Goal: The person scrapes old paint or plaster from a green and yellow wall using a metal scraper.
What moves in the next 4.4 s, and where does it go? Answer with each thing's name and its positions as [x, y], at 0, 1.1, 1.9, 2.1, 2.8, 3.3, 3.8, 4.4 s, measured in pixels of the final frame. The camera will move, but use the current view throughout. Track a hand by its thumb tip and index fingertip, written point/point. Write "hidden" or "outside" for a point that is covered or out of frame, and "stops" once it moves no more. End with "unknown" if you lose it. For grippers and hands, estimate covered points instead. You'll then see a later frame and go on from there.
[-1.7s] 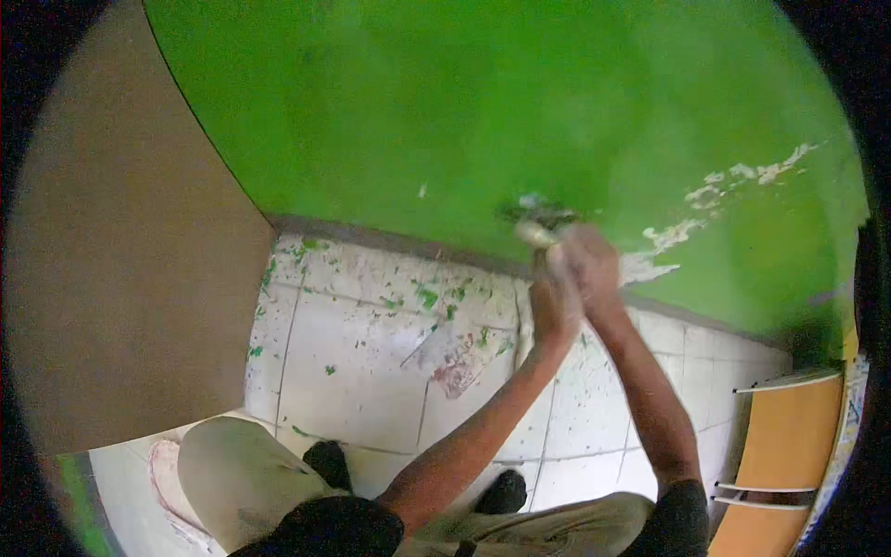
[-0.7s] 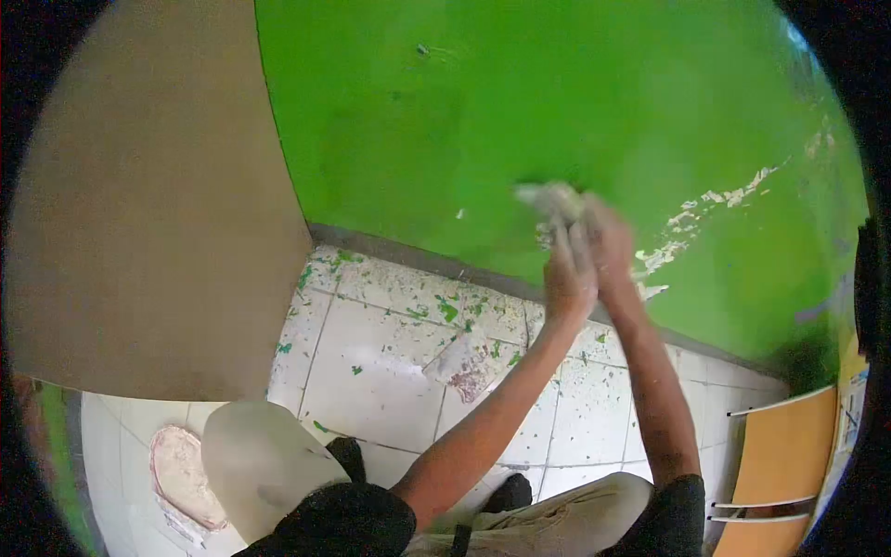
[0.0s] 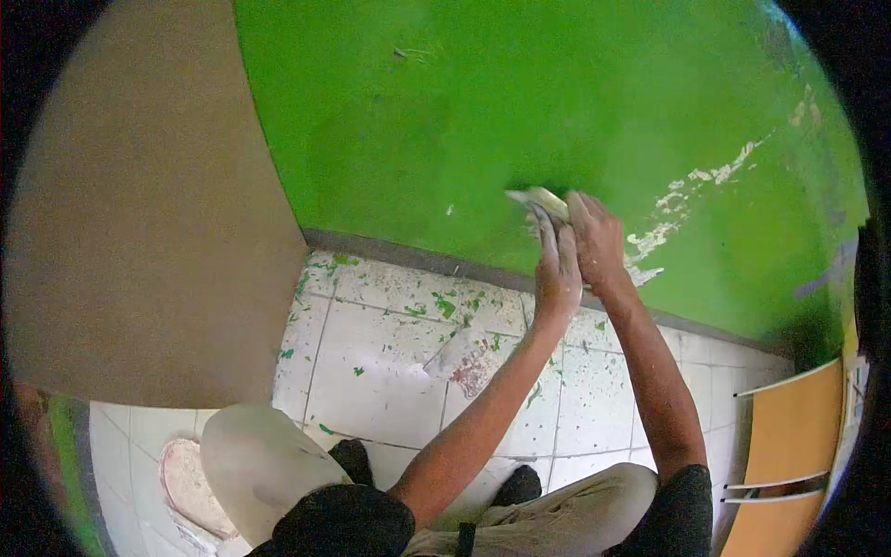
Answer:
wide metal scraper: [551, 210] [573, 240] [615, 226] [587, 281] [621, 312] [619, 331] [575, 302] [659, 253]
left hand: [567, 229]/[539, 207] [593, 267]/[566, 237] [626, 259]/[595, 218] [583, 287]/[571, 279] [602, 287]/[572, 246] [614, 176]/[593, 127] [679, 223]/[714, 212] [732, 154]/[765, 136]
right hand: [559, 223]/[569, 209] [576, 256]/[585, 246] [608, 236]/[624, 234] [580, 283]/[588, 271] [618, 318]/[627, 298] [616, 334]/[621, 323] [578, 305]/[578, 291] [656, 255]/[656, 251]

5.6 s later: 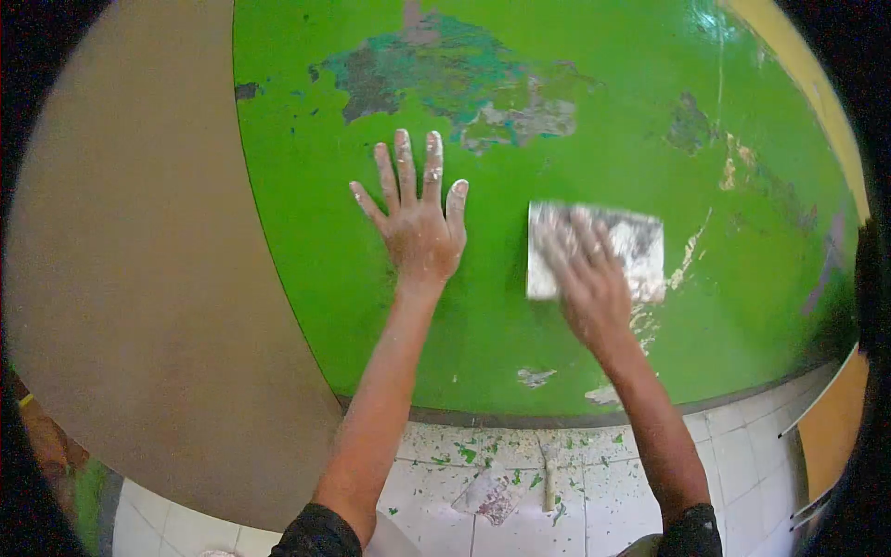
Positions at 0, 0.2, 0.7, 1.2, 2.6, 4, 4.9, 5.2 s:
wide metal scraper: [596, 252] [577, 155] [528, 56] [459, 45] [470, 326] [442, 326] [432, 308] [434, 324]
left hand: [460, 184]/[434, 137] [443, 181]/[414, 137] [377, 171]/[339, 138] [355, 175]/[305, 150] [333, 229]/[297, 200] stops
right hand: [571, 264]/[540, 231] [556, 171]/[518, 121] [496, 61]/[465, 22] [410, 61]/[388, 33] [444, 341]/[418, 312] [416, 335]/[398, 304] [410, 322]/[389, 285] [416, 336]/[395, 298]

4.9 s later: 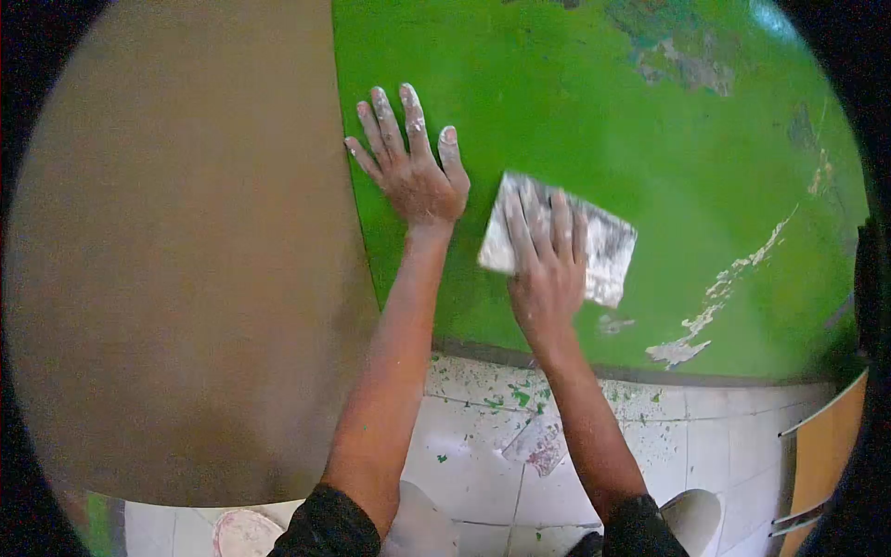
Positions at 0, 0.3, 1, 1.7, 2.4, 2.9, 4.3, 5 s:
wide metal scraper: [558, 238] [551, 257] [549, 255] [545, 252] [544, 260] [557, 216] [634, 390] [649, 385]
right hand: [527, 252]/[511, 205] [524, 268]/[510, 222] [524, 263]/[510, 217] [521, 253]/[510, 206] [526, 258]/[512, 215] [542, 233]/[525, 178] [641, 359]/[645, 360] [653, 371]/[644, 365]

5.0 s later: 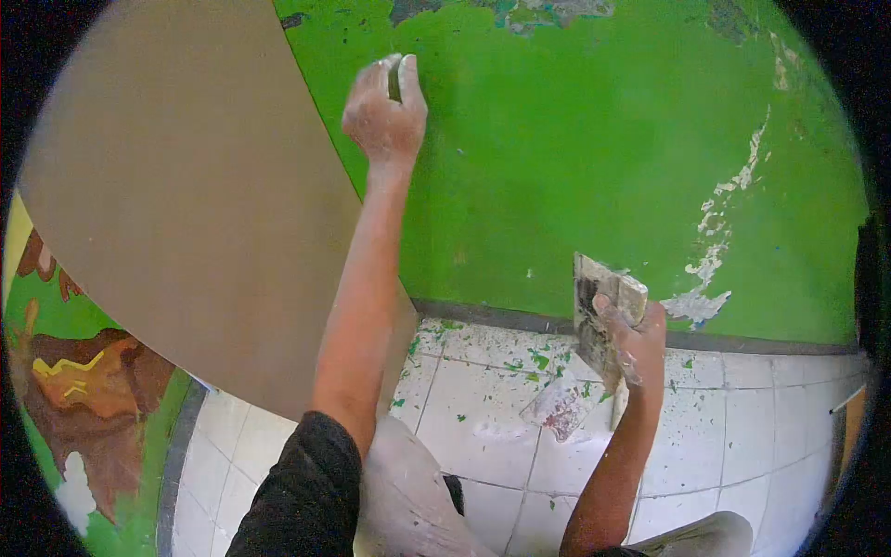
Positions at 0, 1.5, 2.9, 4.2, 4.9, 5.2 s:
wide metal scraper: [607, 315] [477, 203] [457, 243] [452, 226] [471, 219] [463, 256]
left hand: [429, 66]/[409, 65] [472, 237]/[445, 251] [452, 262]/[465, 247] [468, 228]/[459, 224] [488, 222]/[456, 227] [488, 256]/[475, 256]
right hand: [599, 295]/[605, 297] [463, 203]/[465, 181] [455, 246]/[459, 239] [453, 229]/[456, 218] [467, 273]/[472, 271] [468, 268]/[473, 266]

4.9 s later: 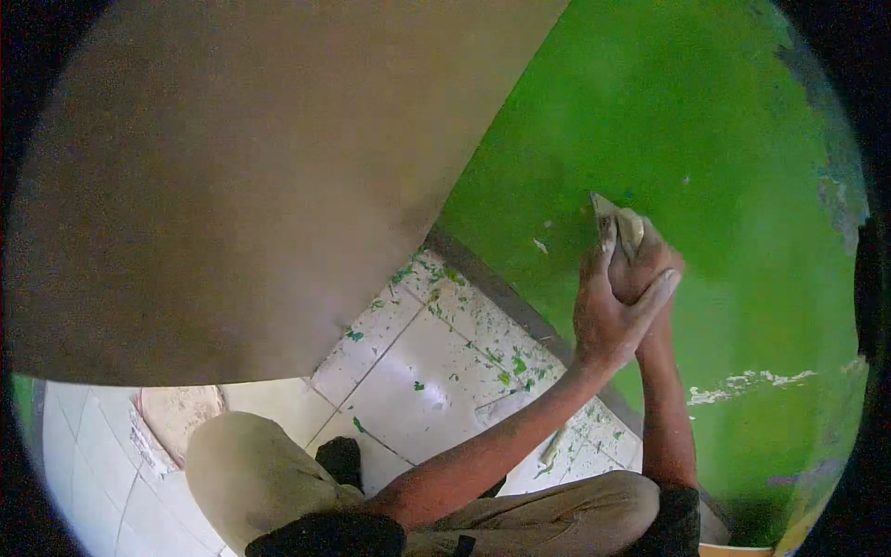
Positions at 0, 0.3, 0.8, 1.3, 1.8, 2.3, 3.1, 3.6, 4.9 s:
wide metal scraper: [620, 234] [571, 254] [596, 238] [574, 203] [496, 184] [481, 207] [473, 214] [506, 171] [501, 250]
left hand: [662, 277]/[608, 233] [611, 287]/[579, 262] [642, 274]/[593, 241] [629, 244]/[569, 205] [550, 195]/[510, 183] [509, 215]/[486, 210] [505, 216]/[487, 212] [543, 196]/[500, 183] [475, 200]/[446, 200]
right hand: [554, 269]/[559, 270] [565, 269]/[572, 272] [590, 237]/[603, 242] [568, 211]/[572, 196] [489, 194]/[497, 190] [478, 218]/[489, 217] [471, 226]/[481, 223] [488, 186]/[505, 185] [502, 259]/[513, 255]

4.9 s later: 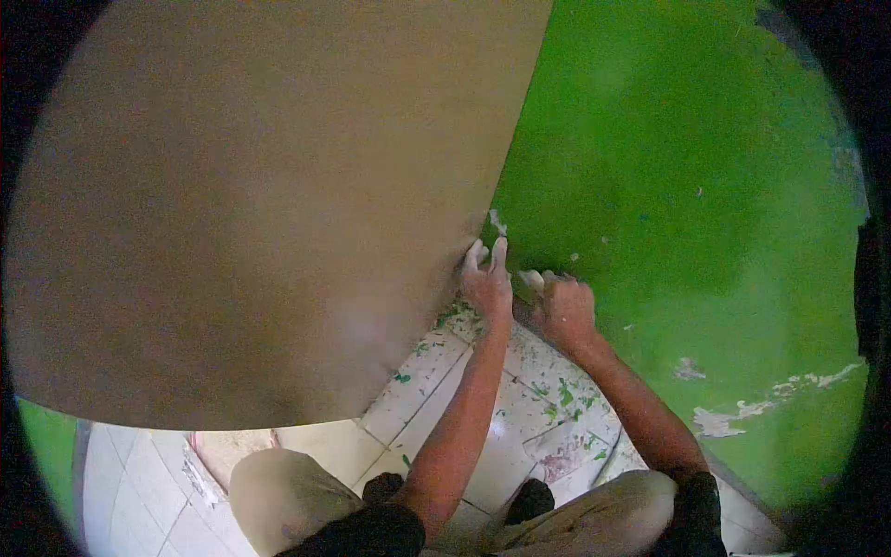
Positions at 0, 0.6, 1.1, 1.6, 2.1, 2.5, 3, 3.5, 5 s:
wide metal scraper: [533, 287] [581, 349] [580, 361] [567, 393] [558, 406] [551, 405] [551, 404] [550, 402] [556, 408]
left hand: [503, 241]/[476, 243] [497, 235]/[486, 224] [497, 235]/[489, 240] [504, 242]/[489, 224] [504, 247]/[492, 230] [500, 238]/[486, 237] [488, 230]/[475, 226] [520, 264]/[520, 265] [538, 259]/[500, 237]
right hand: [535, 297]/[545, 290] [581, 357]/[588, 345] [581, 368]/[588, 362] [569, 400]/[572, 388] [565, 418]/[566, 409] [559, 416]/[561, 406] [560, 416]/[561, 404] [556, 409]/[560, 399] [559, 418]/[562, 409]

